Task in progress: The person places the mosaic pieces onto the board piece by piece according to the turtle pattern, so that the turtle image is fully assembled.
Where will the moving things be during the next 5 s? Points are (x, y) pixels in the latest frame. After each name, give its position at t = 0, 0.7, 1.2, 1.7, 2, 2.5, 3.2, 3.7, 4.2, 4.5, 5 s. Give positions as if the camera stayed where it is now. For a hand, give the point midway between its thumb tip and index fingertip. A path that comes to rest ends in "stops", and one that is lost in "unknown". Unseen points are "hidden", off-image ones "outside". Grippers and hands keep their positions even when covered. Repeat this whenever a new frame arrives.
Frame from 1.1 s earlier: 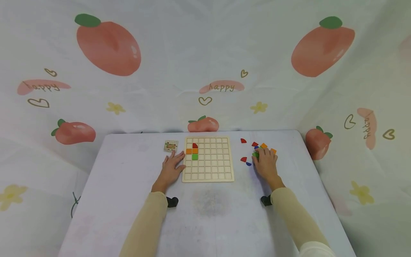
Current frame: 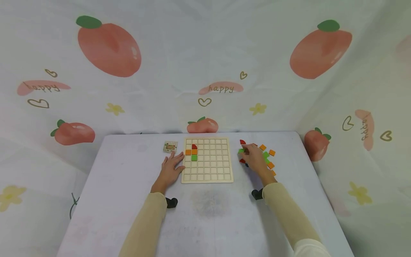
green square tile: (241, 151) (219, 151) (207, 153) (200, 156) stops
right hand: (240, 151) (217, 151) (205, 153) (197, 156) (197, 158) (197, 157) (206, 155) (221, 154) (237, 156) (241, 158) (241, 161)

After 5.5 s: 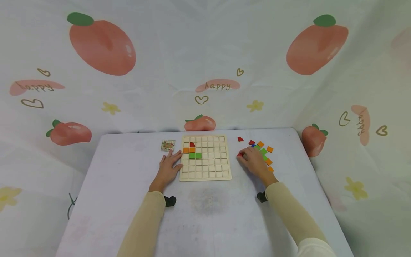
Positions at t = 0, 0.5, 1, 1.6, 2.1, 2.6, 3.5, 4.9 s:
red quarter-circle tile: (241, 153) (231, 150) (217, 149) (202, 148) (199, 149) stops
right hand: (237, 157) (228, 152) (213, 151) (197, 152) (195, 152) (195, 150) (208, 144) (250, 148)

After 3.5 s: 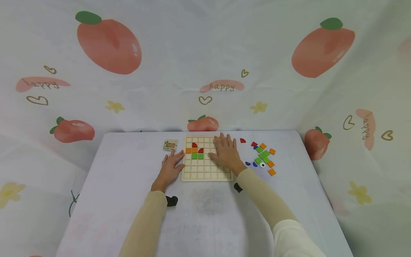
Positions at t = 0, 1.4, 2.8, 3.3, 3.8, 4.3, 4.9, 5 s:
green square tile: (261, 156) hidden (262, 155) (261, 152) (248, 149) (232, 148) (214, 153) (212, 154)
right hand: (210, 145) (252, 150) (260, 156) (257, 154) (246, 151) (230, 150) (213, 155) (210, 156)

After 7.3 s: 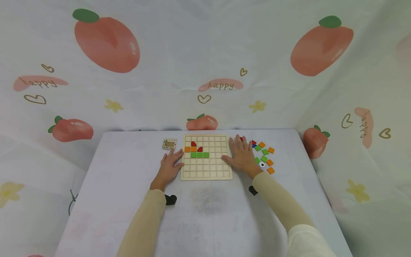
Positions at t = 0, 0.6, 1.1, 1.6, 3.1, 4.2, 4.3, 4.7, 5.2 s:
orange square tile: (271, 150) (271, 150) (271, 150) (271, 150) (266, 146) (222, 143) (218, 144) (209, 147) (206, 148)

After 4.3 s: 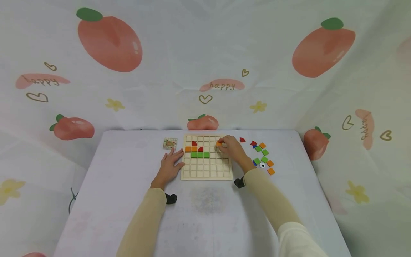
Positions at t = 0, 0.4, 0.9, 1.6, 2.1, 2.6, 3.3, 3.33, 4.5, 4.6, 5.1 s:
orange square tile: (219, 144) (210, 147) (207, 148) stops
right hand: (216, 145) (206, 148) (203, 150) (204, 151) (210, 146) (225, 145) (249, 147) (250, 147) (265, 153) stops

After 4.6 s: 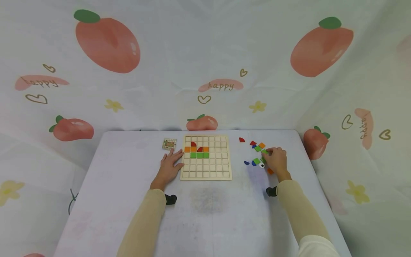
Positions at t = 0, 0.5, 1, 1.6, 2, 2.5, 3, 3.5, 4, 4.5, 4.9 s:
green square tile: (264, 152) (265, 150) (256, 146) (238, 148) (227, 150) (216, 153) (213, 154) stops
right hand: (264, 153) (264, 151) (256, 147) (236, 149) (225, 151) (213, 154) (210, 156) (209, 157) (212, 153) (228, 152) (242, 153)

